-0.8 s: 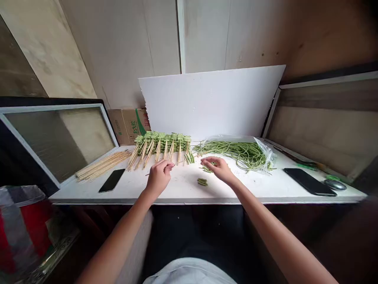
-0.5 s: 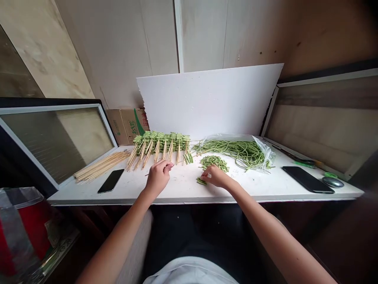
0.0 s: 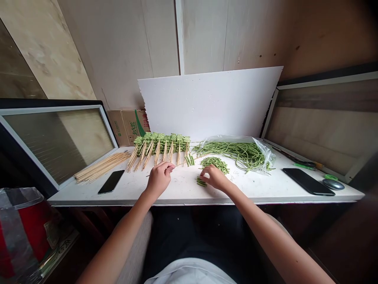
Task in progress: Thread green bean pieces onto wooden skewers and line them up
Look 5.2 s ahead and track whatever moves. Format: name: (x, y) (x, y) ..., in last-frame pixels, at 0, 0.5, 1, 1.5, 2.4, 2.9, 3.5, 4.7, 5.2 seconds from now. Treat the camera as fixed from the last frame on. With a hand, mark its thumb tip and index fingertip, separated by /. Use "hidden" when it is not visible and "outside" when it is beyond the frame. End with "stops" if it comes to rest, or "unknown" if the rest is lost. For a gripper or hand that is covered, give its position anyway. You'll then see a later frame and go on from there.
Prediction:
short green bean piece: (201, 177) (212, 156) (213, 155) (213, 155) (211, 155) (209, 155) (208, 155) (209, 155) (197, 161)
left hand: (171, 167)/(175, 169) (170, 166)/(173, 168) (170, 166)/(174, 169) (170, 167)/(174, 170) (168, 166)/(172, 168) (167, 168)/(173, 170) (162, 169)/(171, 168) (169, 167)/(172, 171) (172, 169)/(175, 172)
right hand: (202, 176)/(202, 178) (214, 154)/(210, 157) (214, 153)/(210, 154) (214, 154)/(211, 155) (213, 154)/(210, 156) (210, 155)/(208, 156) (209, 156)/(207, 156) (208, 155)/(206, 156) (199, 161)/(199, 165)

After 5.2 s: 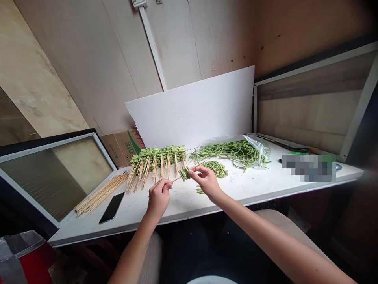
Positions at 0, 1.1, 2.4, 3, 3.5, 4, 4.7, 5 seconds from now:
short green bean piece: (200, 189) (199, 179) (203, 163) (202, 163) (201, 163) (197, 167) (191, 174) (187, 171)
left hand: (167, 183)/(171, 186) (166, 182)/(169, 184) (164, 184)/(168, 186) (163, 185)/(168, 186) (162, 186)/(168, 186) stops
right hand: (190, 171)/(191, 174) (196, 179)/(198, 180) (204, 162)/(202, 163) (204, 162)/(202, 163) (203, 162)/(201, 164) (196, 168)/(197, 169) (190, 177)/(192, 179) (193, 177)/(191, 178)

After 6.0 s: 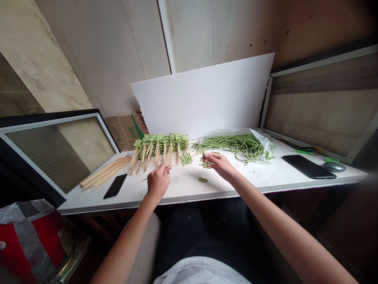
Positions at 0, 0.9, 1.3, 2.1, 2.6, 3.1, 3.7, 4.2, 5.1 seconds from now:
short green bean piece: (204, 156) (208, 153) (207, 152) (205, 152) (205, 149) (208, 146) (207, 150) stops
right hand: (206, 155)/(203, 156) (209, 150)/(206, 152) (208, 150)/(207, 152) (207, 151)/(205, 152) (205, 153)/(204, 149) (211, 147)/(206, 148) stops

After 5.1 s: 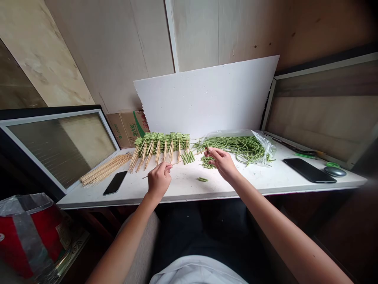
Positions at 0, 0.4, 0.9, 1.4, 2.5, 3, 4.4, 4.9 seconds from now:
short green bean piece: (207, 148) (208, 150) (205, 153) (198, 158) (198, 160) (193, 154) (196, 158) (196, 159)
short green bean piece: (203, 178) (203, 178) (203, 178) (203, 178) (203, 178) (202, 168) (209, 153) (208, 154)
right hand: (210, 148)/(206, 150) (209, 149)/(207, 151) (207, 152)/(204, 154) (200, 156)/(199, 161) (202, 180)/(201, 180) (201, 166)/(202, 169) (212, 152)/(209, 154) (210, 153)/(207, 154)

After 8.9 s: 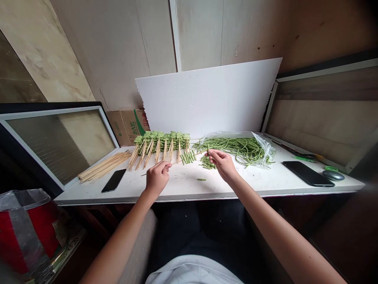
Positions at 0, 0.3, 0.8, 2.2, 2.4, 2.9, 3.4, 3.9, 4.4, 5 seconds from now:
short green bean piece: (208, 150) (208, 151) (208, 151) (209, 151) (209, 150) (209, 151) (208, 150) (206, 152) (204, 155) (196, 155)
right hand: (209, 151)/(207, 153) (209, 151)/(206, 153) (209, 151)/(208, 152) (212, 150)/(210, 150) (211, 149)/(207, 150) (210, 150)/(207, 151) (210, 149)/(207, 150) (208, 151)/(206, 154) (205, 153)/(204, 156) (198, 159)/(196, 160)

